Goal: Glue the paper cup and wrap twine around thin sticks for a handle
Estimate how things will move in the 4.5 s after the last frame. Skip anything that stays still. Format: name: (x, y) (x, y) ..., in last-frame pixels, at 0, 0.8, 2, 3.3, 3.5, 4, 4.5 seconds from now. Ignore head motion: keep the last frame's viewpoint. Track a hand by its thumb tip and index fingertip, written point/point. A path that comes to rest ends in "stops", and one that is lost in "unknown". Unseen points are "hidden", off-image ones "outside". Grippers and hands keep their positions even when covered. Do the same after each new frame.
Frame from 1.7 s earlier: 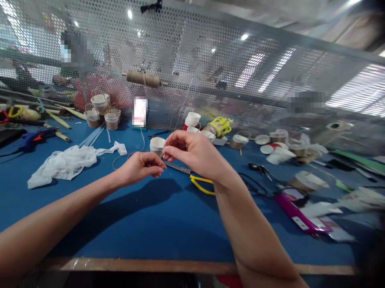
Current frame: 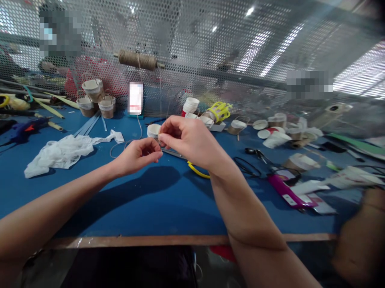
thin sticks with twine: (161, 142) (160, 144) (155, 142) (158, 133) (157, 138) (162, 148) (163, 146)
left hand: (162, 154)/(157, 155) (160, 156)/(155, 158) (155, 144)/(156, 152) (154, 144)/(148, 149) (154, 144)/(149, 151) (162, 157)/(154, 161) (159, 149)/(159, 156)
right hand: (164, 135)/(162, 138) (162, 137)/(162, 139) (156, 129)/(160, 130) (155, 128)/(159, 129) (156, 129)/(161, 130) (163, 138)/(168, 140) (170, 134)/(172, 136)

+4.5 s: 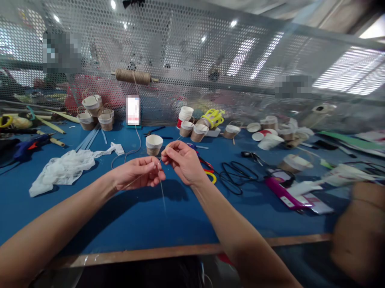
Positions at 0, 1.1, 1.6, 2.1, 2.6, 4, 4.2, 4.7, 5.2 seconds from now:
left hand: (157, 163)/(158, 169) (154, 169)/(149, 172) (160, 168)/(154, 176) (154, 164)/(152, 170) (150, 167)/(148, 169) (151, 169)/(146, 171) (158, 166)/(153, 171) (154, 171)/(149, 173) (162, 173)/(154, 177)
right hand: (166, 148)/(169, 149) (162, 151)/(166, 152) (166, 148)/(169, 148) (161, 150)/(165, 150) (160, 150)/(164, 152) (159, 151)/(163, 154) (163, 149)/(166, 151) (162, 148)/(165, 152) (165, 146)/(168, 150)

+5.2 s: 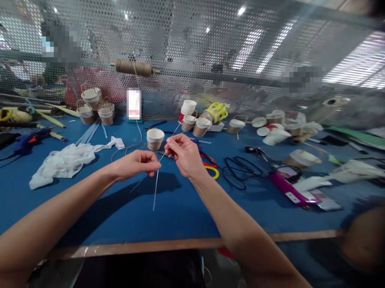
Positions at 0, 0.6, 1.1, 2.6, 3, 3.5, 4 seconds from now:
thin sticks with twine: (164, 154) (164, 154) (165, 152) (167, 153) (168, 149) stops
left hand: (163, 167)/(155, 171) (164, 168)/(156, 170) (158, 157)/(158, 166) (159, 164)/(158, 173) (156, 165)/(150, 170) (163, 171)/(155, 175) (160, 166)/(158, 171)
right hand: (166, 139)/(170, 143) (168, 138)/(171, 141) (170, 137)/(173, 140) (172, 135)/(175, 138) (171, 136)/(173, 141) (174, 134)/(176, 138) (175, 133)/(178, 136)

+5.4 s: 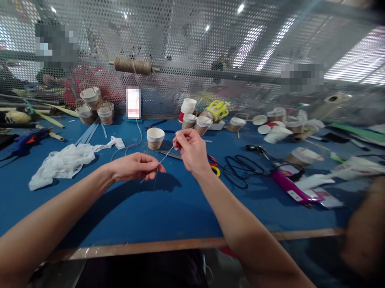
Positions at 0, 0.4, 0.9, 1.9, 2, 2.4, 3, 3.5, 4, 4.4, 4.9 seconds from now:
thin sticks with twine: (172, 147) (172, 150) (174, 147) (175, 149) (174, 146) (178, 145) stops
left hand: (161, 168)/(163, 172) (163, 176)/(157, 180) (159, 163)/(158, 172) (164, 175)/(155, 177) (158, 170)/(153, 173) (158, 160)/(157, 167) (162, 163)/(158, 173) (160, 169)/(154, 174) (162, 169)/(156, 169) (155, 161)/(152, 167) (160, 164)/(162, 173)
right hand: (176, 133)/(178, 135) (174, 134)/(176, 138) (180, 130)/(182, 133) (178, 131)/(180, 135) (176, 132)/(178, 136) (185, 126)/(187, 131) (183, 128)/(184, 133) (180, 130)/(182, 134) (187, 127)/(188, 131) stops

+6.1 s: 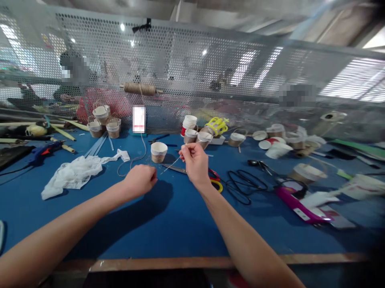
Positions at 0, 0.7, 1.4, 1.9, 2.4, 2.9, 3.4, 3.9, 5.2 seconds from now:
left hand: (155, 180)/(155, 183) (156, 185)/(151, 190) (161, 192)/(154, 199) (160, 187)/(152, 190) (151, 180)/(149, 184) (157, 188)/(152, 195) (156, 182)/(153, 189) (160, 191)/(151, 200) (154, 178)/(148, 182)
right hand: (182, 146)/(183, 150) (177, 146)/(177, 150) (183, 148)/(183, 151) (186, 147)/(186, 149) (185, 147)/(185, 150) (184, 148)/(185, 150) (186, 147)/(187, 149) (184, 148)/(185, 150) (190, 145)/(191, 147)

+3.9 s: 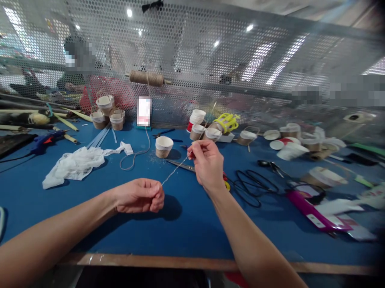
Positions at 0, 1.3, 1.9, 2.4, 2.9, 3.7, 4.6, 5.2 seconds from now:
left hand: (165, 189)/(155, 198) (159, 174)/(152, 178) (152, 171)/(149, 174) (152, 171)/(149, 178) (159, 180)/(163, 191) (165, 190)/(158, 197) (165, 198)/(160, 205) (158, 198)/(156, 205)
right hand: (193, 143)/(194, 145) (200, 140)/(201, 143) (197, 141)/(198, 143) (196, 140)/(199, 145) (197, 139)/(200, 143) (193, 142)/(195, 145) (187, 145)/(188, 150) (185, 147)/(186, 151)

